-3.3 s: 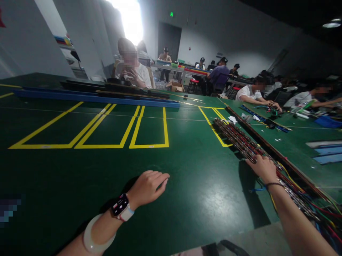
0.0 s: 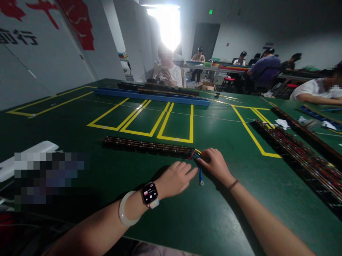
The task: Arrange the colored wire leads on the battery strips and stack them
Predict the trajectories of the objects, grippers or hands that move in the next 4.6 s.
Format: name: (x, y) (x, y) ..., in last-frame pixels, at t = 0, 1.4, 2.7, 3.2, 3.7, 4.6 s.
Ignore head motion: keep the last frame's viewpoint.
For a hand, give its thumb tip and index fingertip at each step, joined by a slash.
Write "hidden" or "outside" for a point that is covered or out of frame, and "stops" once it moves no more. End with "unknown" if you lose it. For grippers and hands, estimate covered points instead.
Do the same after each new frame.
black battery strip with colored wire leads: (150, 148) (147, 150) (147, 152) (145, 150) (142, 149) (142, 149)
left hand: (189, 179)/(197, 170) (180, 164)/(182, 153) (205, 165)/(208, 176) (202, 165)/(205, 169) (196, 165)/(199, 167) (197, 162)/(201, 170)
right hand: (198, 159)/(202, 155) (198, 171)/(200, 170) (199, 164)/(199, 168) (202, 163)/(199, 164) (199, 168)/(194, 162) (202, 155)/(204, 157)

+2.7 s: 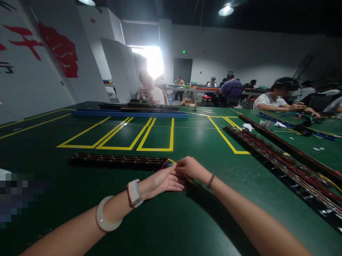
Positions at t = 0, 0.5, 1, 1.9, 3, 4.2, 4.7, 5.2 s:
left hand: (179, 165)/(185, 178) (177, 167)/(181, 172) (173, 169)/(176, 170) (174, 167)/(178, 174) (172, 168)/(181, 169) (176, 169)/(179, 173) (174, 176)/(162, 185) (161, 167)/(154, 168)
right hand: (177, 169)/(178, 173) (180, 167)/(178, 169) (177, 173)/(173, 168) (180, 160)/(183, 162) (179, 168)/(173, 165) (181, 164)/(182, 164) stops

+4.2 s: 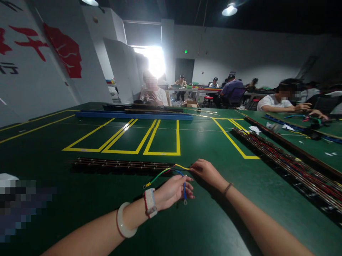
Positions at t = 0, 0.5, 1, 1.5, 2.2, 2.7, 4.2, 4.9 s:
left hand: (187, 176)/(190, 180) (185, 184)/(174, 193) (173, 175)/(165, 175) (181, 183)/(170, 189) (183, 186)/(182, 194) (186, 174)/(191, 177) (182, 172)/(186, 178) (182, 172)/(188, 177)
right hand: (191, 170)/(191, 170) (191, 170)/(192, 170) (191, 170)/(191, 169) (188, 173)/(188, 175) (181, 183)/(185, 180) (187, 175)/(186, 174) (187, 162)/(184, 164) (188, 162)/(184, 158)

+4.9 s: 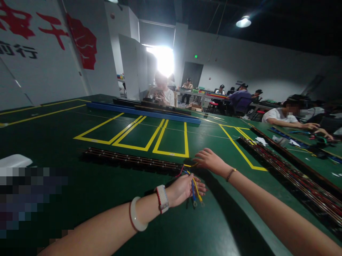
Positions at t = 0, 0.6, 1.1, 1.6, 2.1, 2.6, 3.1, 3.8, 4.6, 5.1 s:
left hand: (194, 174)/(199, 180) (192, 174)/(197, 175) (196, 178)/(201, 178) (198, 178)/(206, 178) (196, 178)/(197, 178) (187, 183)/(184, 189) (180, 172)/(172, 173) (203, 184)/(192, 190) (200, 178)/(198, 184) (194, 173)/(197, 176)
right hand: (198, 165)/(193, 161) (200, 182)/(191, 181) (177, 162)/(175, 160) (178, 164)/(175, 157) (198, 169)/(193, 166) (198, 169)/(193, 167) (199, 168)/(193, 166) (196, 171)/(194, 169) (198, 174)/(196, 175) (196, 183)/(190, 178)

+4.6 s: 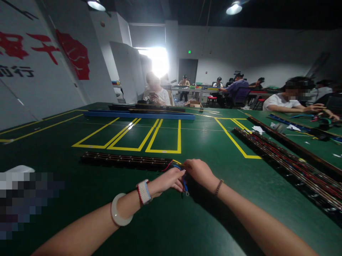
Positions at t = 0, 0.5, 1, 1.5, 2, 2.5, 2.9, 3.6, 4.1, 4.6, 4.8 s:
left hand: (186, 171)/(185, 177) (182, 168)/(184, 170) (183, 167)/(186, 170) (180, 167)/(184, 173) (181, 166)/(186, 170) (181, 165)/(188, 168) (183, 167)/(186, 167) (182, 168)/(185, 165) (183, 168)/(182, 177) (179, 175)/(173, 181) (174, 169)/(170, 176)
right hand: (187, 168)/(186, 170) (185, 176)/(180, 173) (188, 172)/(186, 173) (189, 160)/(191, 162) (188, 160)/(188, 158) (187, 174)/(182, 172) (179, 160)/(174, 159) (162, 156)/(161, 151) (190, 162)/(187, 160) (189, 164)/(186, 163) (189, 164)/(186, 163)

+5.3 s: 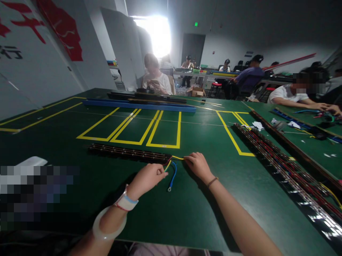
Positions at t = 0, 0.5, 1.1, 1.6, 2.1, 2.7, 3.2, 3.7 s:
left hand: (168, 172)/(164, 178) (184, 175)/(178, 180) (181, 170)/(180, 175) (182, 164)/(183, 169) (181, 165)/(182, 169) (179, 164)/(181, 172) (179, 165)/(182, 170) (177, 166)/(182, 167)
right hand: (186, 161)/(184, 159) (179, 168)/(183, 160) (183, 167)/(182, 166) (182, 174)/(178, 170) (183, 174)/(186, 174) (189, 156)/(192, 158) (186, 164)/(184, 161) (179, 163)/(173, 162)

